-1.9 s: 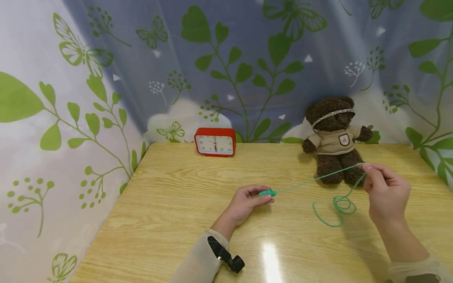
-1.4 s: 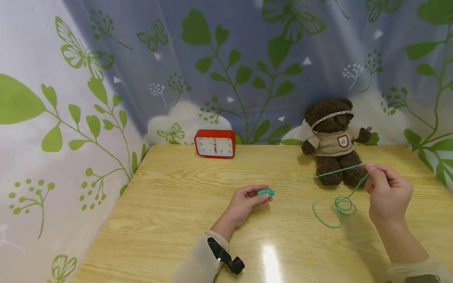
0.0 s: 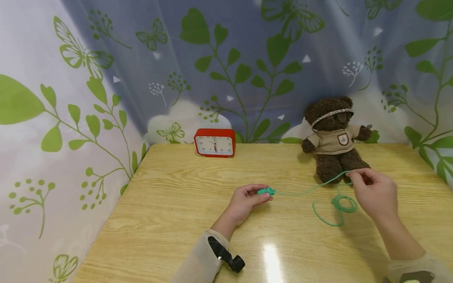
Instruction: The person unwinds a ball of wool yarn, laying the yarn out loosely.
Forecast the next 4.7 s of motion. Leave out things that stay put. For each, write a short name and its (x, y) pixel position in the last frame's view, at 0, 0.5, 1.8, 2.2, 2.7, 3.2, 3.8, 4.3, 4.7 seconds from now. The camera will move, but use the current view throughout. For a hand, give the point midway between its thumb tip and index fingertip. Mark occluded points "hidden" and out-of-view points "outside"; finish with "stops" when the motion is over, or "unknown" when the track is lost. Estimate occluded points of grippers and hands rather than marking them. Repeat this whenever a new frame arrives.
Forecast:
right hand: (344, 172) (333, 184) (295, 191) (283, 200) (284, 211) (295, 203) (309, 191) (322, 183) (328, 179)

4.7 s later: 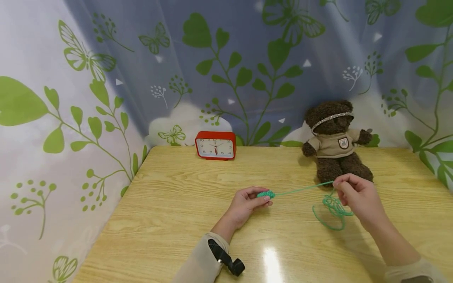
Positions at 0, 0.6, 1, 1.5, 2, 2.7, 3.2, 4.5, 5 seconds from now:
right hand: (328, 182) (338, 177) (344, 174) (337, 179) (323, 195) (314, 190) (287, 197) (277, 214) (287, 205)

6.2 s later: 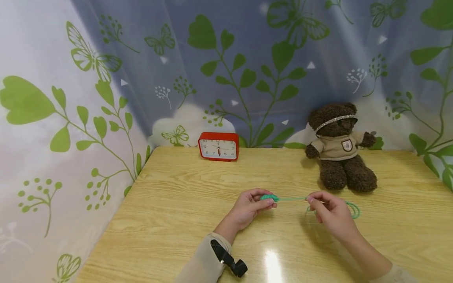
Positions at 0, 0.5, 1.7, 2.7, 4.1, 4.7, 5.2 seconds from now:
small ball of green yarn: (270, 198) (269, 197) (269, 196) (268, 195) (270, 198) (274, 207) (273, 203)
right hand: (304, 196) (308, 194) (319, 187) (343, 178) (327, 187) (292, 195) (291, 205)

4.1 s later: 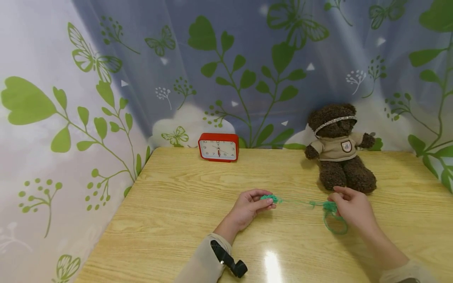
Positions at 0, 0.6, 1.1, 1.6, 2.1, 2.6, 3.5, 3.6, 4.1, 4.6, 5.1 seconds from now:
small ball of green yarn: (270, 199) (274, 207) (273, 204) (271, 200) (271, 200) (271, 200) (271, 200) (271, 199) (271, 200) (274, 207) (277, 211)
left hand: (270, 195) (274, 203) (273, 200) (271, 198) (271, 197) (271, 197) (270, 196) (270, 196) (270, 197) (274, 204) (276, 206)
right hand: (327, 187) (292, 196) (291, 205) (313, 191) (325, 186) (330, 184) (351, 178) (348, 179) (321, 189) (298, 193) (287, 210)

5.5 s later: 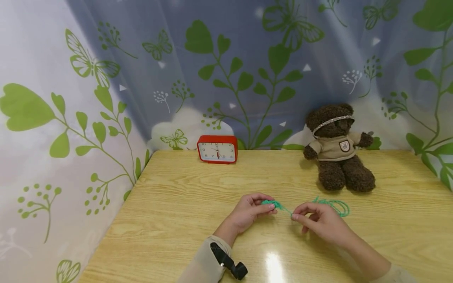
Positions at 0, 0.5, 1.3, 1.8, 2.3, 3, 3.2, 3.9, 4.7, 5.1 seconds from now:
right hand: (290, 211) (301, 200) (330, 182) (337, 185) (320, 198) (289, 198) (283, 202) (281, 202) (289, 203) (300, 192)

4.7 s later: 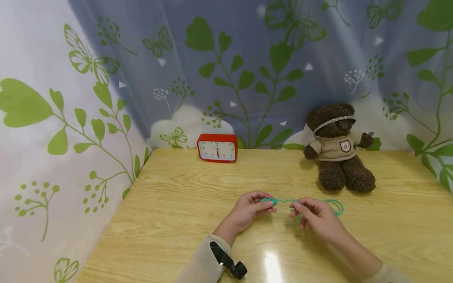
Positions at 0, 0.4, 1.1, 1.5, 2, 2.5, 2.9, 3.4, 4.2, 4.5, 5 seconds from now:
right hand: (289, 203) (301, 192) (319, 180) (326, 178) (335, 178) (343, 179) (310, 200) (308, 195) (277, 201) (282, 200) (292, 197)

